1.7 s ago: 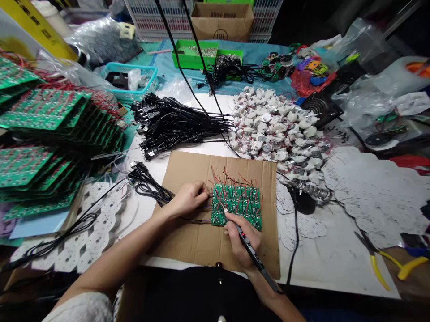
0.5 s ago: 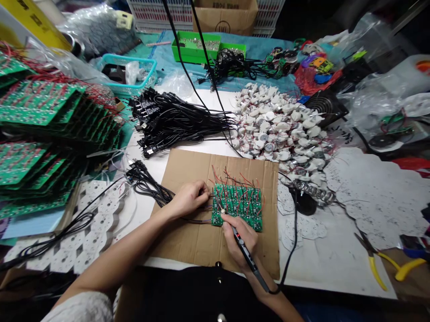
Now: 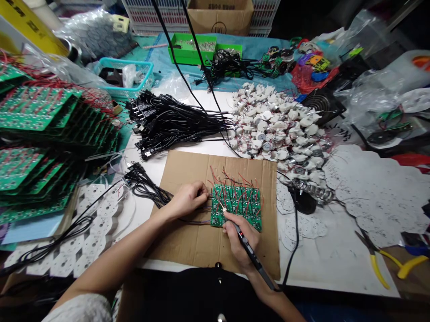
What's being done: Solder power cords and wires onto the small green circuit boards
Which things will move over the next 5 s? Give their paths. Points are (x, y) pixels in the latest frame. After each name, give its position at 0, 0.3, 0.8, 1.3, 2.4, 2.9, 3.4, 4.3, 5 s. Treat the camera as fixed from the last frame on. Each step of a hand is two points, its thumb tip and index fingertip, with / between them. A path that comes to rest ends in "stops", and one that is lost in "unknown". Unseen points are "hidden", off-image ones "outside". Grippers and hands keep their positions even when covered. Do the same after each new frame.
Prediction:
soldering iron: (247, 245) (247, 245) (246, 241) (242, 242) (250, 242) (266, 248) (264, 244) (251, 243) (247, 240)
black power cord: hidden hidden hidden hidden hidden hidden (167, 118) (161, 175) (162, 178)
left hand: (206, 193)/(204, 196) (206, 192)/(205, 195) (208, 189)/(207, 192) (207, 190)/(207, 193) (209, 188)/(206, 190) (207, 118)/(209, 121) (195, 98)/(196, 100) (208, 187)/(209, 188) (208, 192)/(207, 194)
right hand: (229, 222)/(224, 214) (229, 222)/(224, 213) (229, 221)/(224, 212) (228, 220)/(222, 212) (235, 223)/(229, 215) (251, 227)/(245, 218) (252, 225)/(245, 217) (236, 223)/(229, 215) (229, 218)/(223, 209)

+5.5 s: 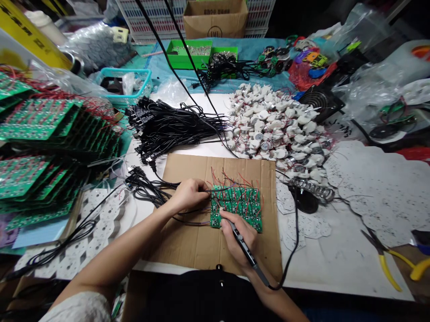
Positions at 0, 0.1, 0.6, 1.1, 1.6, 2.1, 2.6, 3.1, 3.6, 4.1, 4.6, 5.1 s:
soldering iron: (242, 243) (242, 243) (249, 243) (263, 244) (254, 201) (252, 211) (249, 218) (248, 232) (273, 249) (269, 281) (263, 280) (258, 285)
black power cord: (161, 182) (161, 182) (161, 182) (161, 183) (160, 182) (160, 186) (161, 190) (160, 193) (158, 192) (163, 195) stops
left hand: (207, 193)/(206, 196) (207, 193)/(206, 196) (208, 193)/(206, 195) (208, 193)/(206, 196) (208, 193)/(206, 195) (221, 199)/(223, 196) (229, 203)/(221, 201) (216, 206)/(209, 212) (190, 199)/(186, 202) (215, 222)/(211, 225) stops
right hand: (225, 221)/(219, 213) (226, 220)/(220, 213) (233, 222)/(227, 213) (249, 223)/(243, 215) (234, 182)/(241, 172) (233, 191)/(237, 179) (231, 199)/(235, 189) (227, 212)/(233, 198) (251, 229)/(254, 216) (254, 262)/(245, 252) (247, 261)/(239, 254) (244, 263)/(235, 256)

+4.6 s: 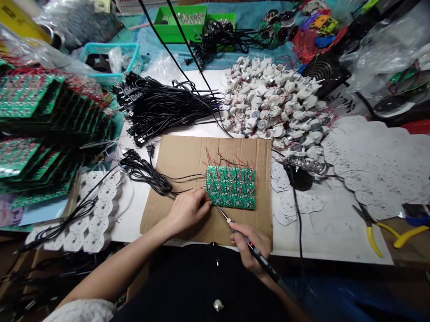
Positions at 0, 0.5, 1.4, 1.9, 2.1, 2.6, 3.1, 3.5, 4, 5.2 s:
soldering iron: (252, 248) (247, 252) (251, 247) (252, 248) (253, 248) (253, 248) (256, 244) (263, 241) stops
black power cord: hidden hidden hidden hidden hidden hidden hidden (168, 104) (90, 39) (170, 160)
left hand: (209, 201)/(206, 203) (208, 200)/(206, 202) (208, 200)/(206, 203) (207, 199)/(206, 203) (207, 200)/(206, 204) (207, 199)/(206, 204) (208, 193)/(204, 193) (207, 111)/(212, 116) outside (210, 181)/(211, 177)
right hand: (238, 233)/(231, 226) (235, 234)/(227, 229) (237, 230)/(229, 223) (238, 232)/(230, 224) (239, 231)/(232, 225) (239, 231)/(232, 224) (244, 232)/(237, 223) (253, 227)/(246, 219) (251, 226)/(244, 218) (248, 222)/(241, 213)

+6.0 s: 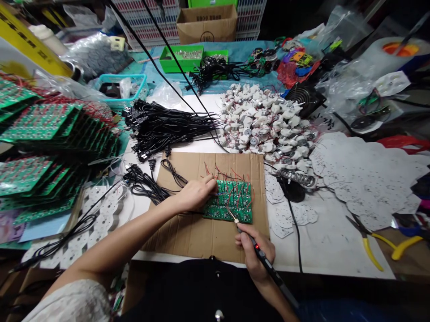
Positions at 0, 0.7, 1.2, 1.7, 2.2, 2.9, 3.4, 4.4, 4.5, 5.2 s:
soldering iron: (257, 249) (256, 240) (235, 218) (234, 217) (241, 229) (245, 246) (243, 246) (243, 250) (243, 250) (239, 250)
left hand: (210, 190)/(213, 192) (218, 198)/(214, 200) (214, 199)/(209, 203) (212, 199)/(207, 203) (209, 198)/(206, 202) stops
right hand: (244, 233)/(238, 225) (242, 223)/(240, 213) (220, 200)/(222, 189) (219, 200)/(222, 190) (227, 214)/(227, 201) (233, 233)/(228, 225) (230, 231)/(226, 223) (231, 234)/(225, 225) (231, 233)/(225, 225) (227, 230)/(220, 223)

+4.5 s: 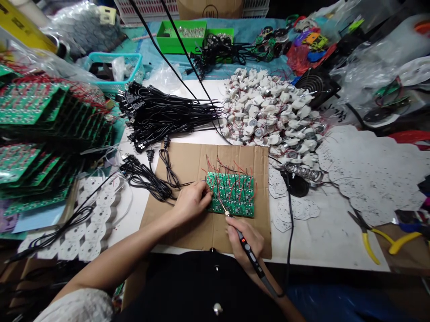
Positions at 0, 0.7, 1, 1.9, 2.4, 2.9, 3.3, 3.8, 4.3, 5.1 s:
soldering iron: (245, 244) (241, 244) (246, 244) (249, 243) (249, 241) (255, 241) (254, 239) (253, 234) stops
black power cord: (169, 169) (170, 169) (169, 170) (170, 168) (164, 164) (164, 165) (160, 159) (161, 163) stops
black power cord: hidden hidden hidden hidden hidden hidden hidden hidden (155, 110) (145, 107)
left hand: (209, 192)/(207, 196) (208, 193)/(208, 196) (208, 193)/(208, 196) (211, 183)/(215, 178) (211, 182)/(214, 183) (214, 186)/(213, 187) (204, 180)/(205, 182) (198, 107)/(199, 107) (172, 109)/(173, 102) (152, 106)/(151, 103)
right hand: (233, 227)/(227, 219) (228, 224)/(222, 217) (232, 227)/(227, 218) (236, 226)/(232, 218) (236, 225)/(232, 217) (244, 223)/(240, 215) stops

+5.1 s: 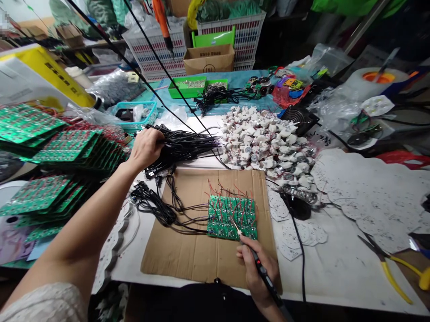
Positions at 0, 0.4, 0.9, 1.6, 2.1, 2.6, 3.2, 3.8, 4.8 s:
soldering iron: (257, 262) (259, 265) (261, 267) (259, 265) (236, 226) (236, 224) (235, 224) (234, 229) (246, 256)
black power cord: (159, 142) (119, 76) (162, 192) (161, 193) (160, 194) (159, 194) (159, 194) (160, 194) (163, 196)
left hand: (164, 141)/(164, 138) (127, 87)/(132, 90) (179, 197)/(185, 187) (213, 195)/(214, 198) (214, 208)/(210, 211) (214, 209)/(210, 212) (214, 208)/(209, 213) (216, 208)/(212, 213) (215, 203)/(212, 208)
right hand: (246, 247)/(241, 239) (246, 247)/(240, 239) (248, 248)/(242, 239) (247, 248)/(242, 240) (220, 210)/(222, 198) (220, 209)/(221, 198) (219, 209)/(222, 198) (221, 210)/(220, 201) (231, 236)/(228, 227)

